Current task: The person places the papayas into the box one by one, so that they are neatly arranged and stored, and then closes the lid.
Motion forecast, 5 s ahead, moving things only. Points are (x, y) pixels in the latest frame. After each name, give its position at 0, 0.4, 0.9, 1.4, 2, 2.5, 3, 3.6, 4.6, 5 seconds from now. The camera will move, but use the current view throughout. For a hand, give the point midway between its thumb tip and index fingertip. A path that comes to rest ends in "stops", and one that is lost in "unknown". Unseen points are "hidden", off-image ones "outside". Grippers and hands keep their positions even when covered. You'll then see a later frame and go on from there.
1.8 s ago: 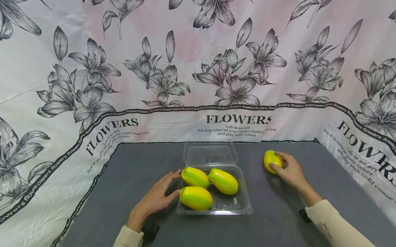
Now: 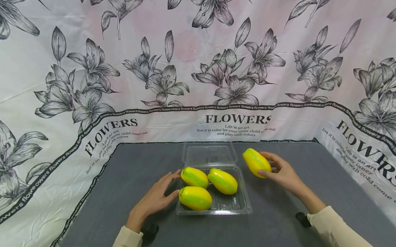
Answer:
yellow-green papaya: (257, 163) (244, 169) (231, 187) (227, 195) (227, 197) stops
right hand: (261, 161) (249, 168) (236, 184) (233, 192) (233, 193) (232, 195) (231, 194) (231, 194) (250, 159) (248, 152)

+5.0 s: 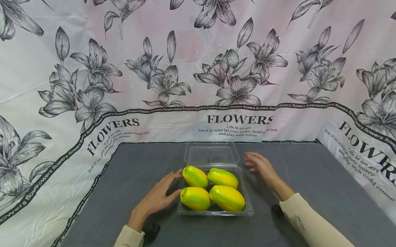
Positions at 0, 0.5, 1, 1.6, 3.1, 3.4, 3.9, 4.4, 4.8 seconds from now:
right hand: (249, 152) (244, 149) (243, 147) (246, 143) (252, 152) (251, 159) (250, 175) (249, 180) (249, 181)

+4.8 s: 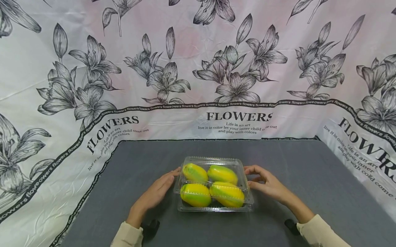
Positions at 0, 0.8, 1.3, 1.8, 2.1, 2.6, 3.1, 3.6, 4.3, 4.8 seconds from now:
clear plastic clamshell box: (215, 185) (215, 184) (214, 184) (214, 184) (214, 184) (213, 181) (213, 177) (214, 177) (213, 176) (213, 173)
left hand: (182, 174) (184, 177) (185, 179) (185, 185) (185, 185) (185, 183) (185, 180) (185, 182) (188, 190) (188, 187)
right hand: (248, 178) (247, 178) (247, 181) (247, 184) (247, 184) stops

